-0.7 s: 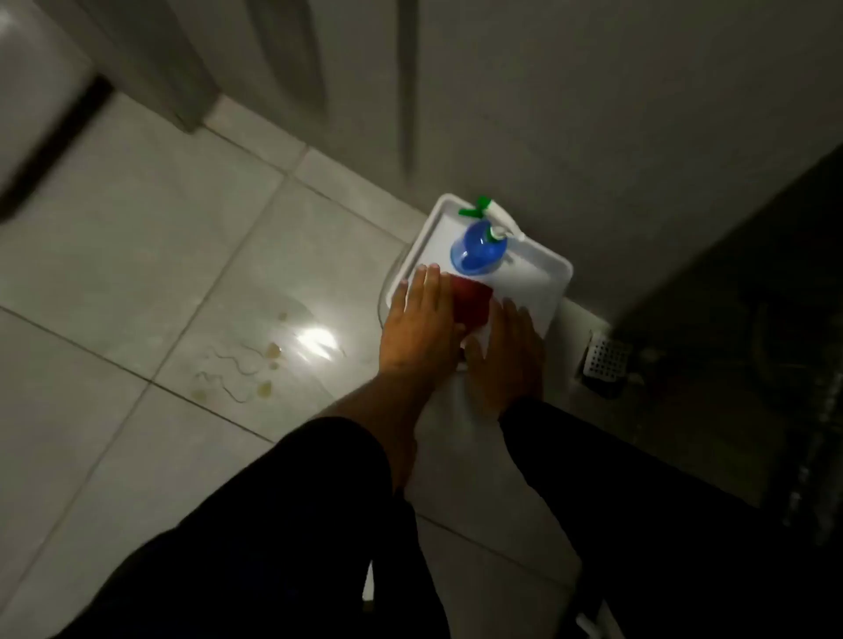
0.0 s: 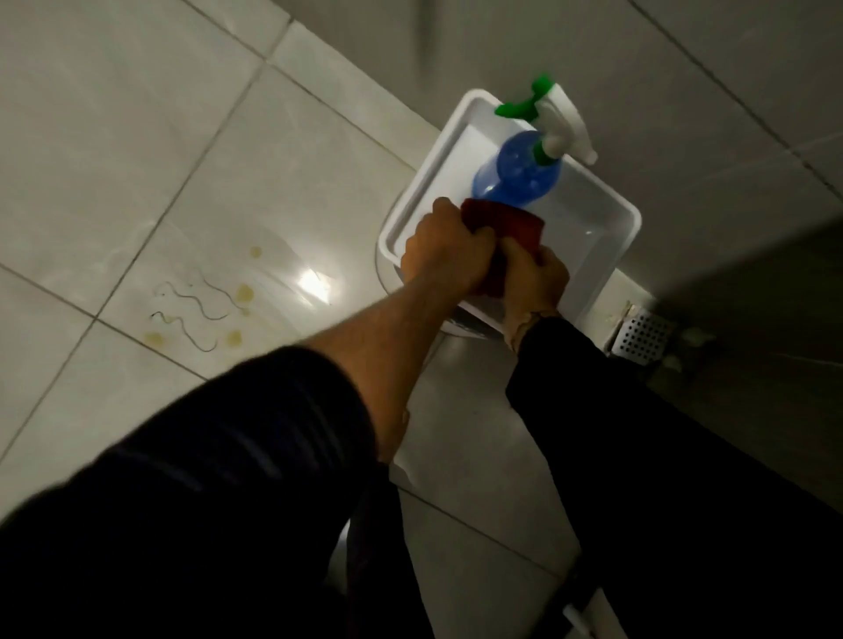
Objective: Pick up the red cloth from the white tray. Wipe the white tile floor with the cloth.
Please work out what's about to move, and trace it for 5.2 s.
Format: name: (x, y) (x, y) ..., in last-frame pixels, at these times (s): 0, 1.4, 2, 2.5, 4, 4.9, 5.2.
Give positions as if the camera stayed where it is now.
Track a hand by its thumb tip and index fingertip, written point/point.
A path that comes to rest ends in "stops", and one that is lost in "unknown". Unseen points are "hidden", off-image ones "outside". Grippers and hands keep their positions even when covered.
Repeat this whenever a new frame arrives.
red cloth: (501, 241) (195, 363) (238, 289) (238, 276) (242, 320) (195, 237) (166, 373)
left hand: (486, 226)/(460, 224) (163, 409)/(120, 405) (161, 410)/(121, 405) (160, 410)/(120, 404) (170, 410)/(131, 403) (167, 411)/(127, 403) (166, 411)/(122, 404)
right hand: (495, 249)/(498, 243) (205, 380)/(170, 355) (249, 317)/(233, 280) (240, 295)/(223, 260) (235, 334)/(228, 296) (181, 256)/(180, 216) (185, 397)/(157, 375)

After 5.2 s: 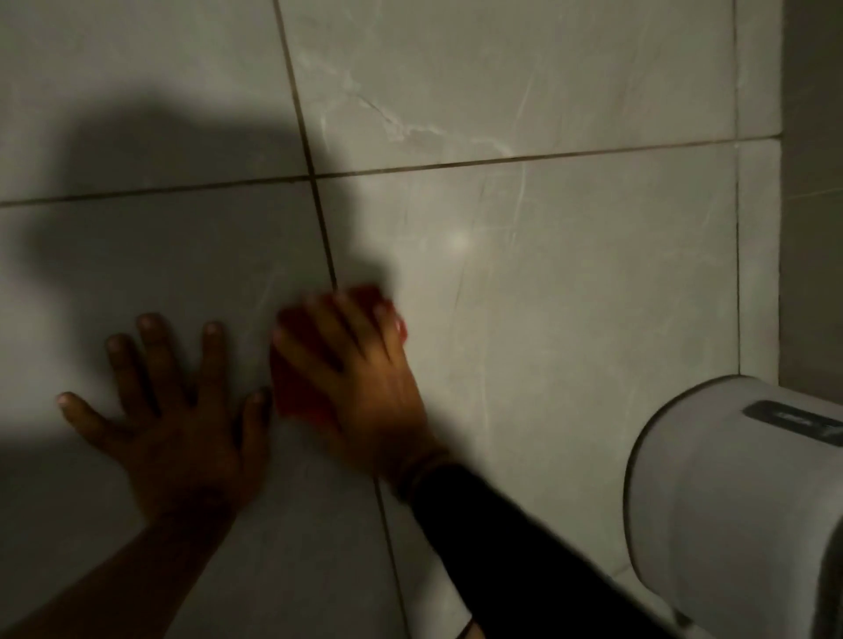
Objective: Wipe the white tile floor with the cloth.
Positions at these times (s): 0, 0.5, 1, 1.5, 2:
red cloth: (332, 352) (407, 288) (367, 344) (498, 298) outside
left hand: (254, 394)/(201, 325) (254, 395)/(201, 327) (251, 387)/(195, 326) (270, 390)/(202, 338) outside
right hand: (317, 407)/(312, 340) (376, 327)/(388, 253) (341, 398)/(350, 331) (470, 311)/(480, 272) outside

